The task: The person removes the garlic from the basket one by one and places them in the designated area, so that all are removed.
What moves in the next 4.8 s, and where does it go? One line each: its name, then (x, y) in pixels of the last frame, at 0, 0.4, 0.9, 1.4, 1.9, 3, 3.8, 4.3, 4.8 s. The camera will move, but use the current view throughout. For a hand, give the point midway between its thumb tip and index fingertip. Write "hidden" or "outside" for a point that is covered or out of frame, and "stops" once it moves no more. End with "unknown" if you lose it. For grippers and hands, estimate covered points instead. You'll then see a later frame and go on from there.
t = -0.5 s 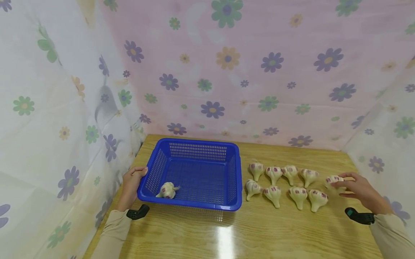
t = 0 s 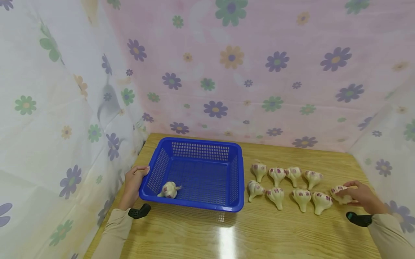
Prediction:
right hand: (347, 190) (347, 188) (347, 182) (328, 172) (301, 163) (237, 162) (211, 172) (195, 178) (178, 184)

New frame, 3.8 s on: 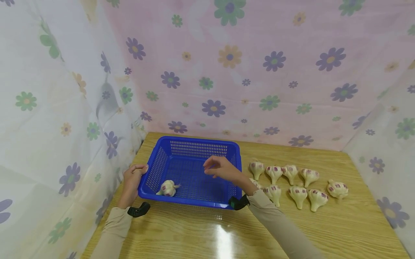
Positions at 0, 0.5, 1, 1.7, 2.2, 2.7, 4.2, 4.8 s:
white garlic bulb with purple marks: (168, 189) (168, 189) (168, 189) (170, 190) (179, 190) (190, 188) (226, 179) (242, 185)
right hand: (209, 170) (193, 176) (177, 182) (170, 191) (181, 192) (192, 189) (229, 181) (245, 189)

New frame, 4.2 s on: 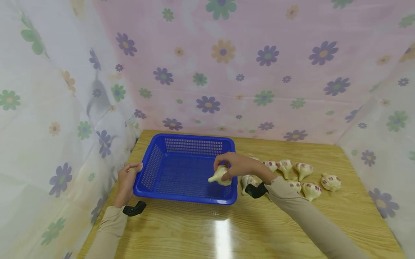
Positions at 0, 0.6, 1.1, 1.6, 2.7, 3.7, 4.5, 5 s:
white garlic bulb with purple marks: (222, 176) (238, 181) (251, 183) (270, 185) (314, 190) (332, 204) (332, 208) (329, 202)
right hand: (224, 177) (241, 185) (253, 185) (273, 185) (315, 190) (336, 207) (336, 207) (334, 202)

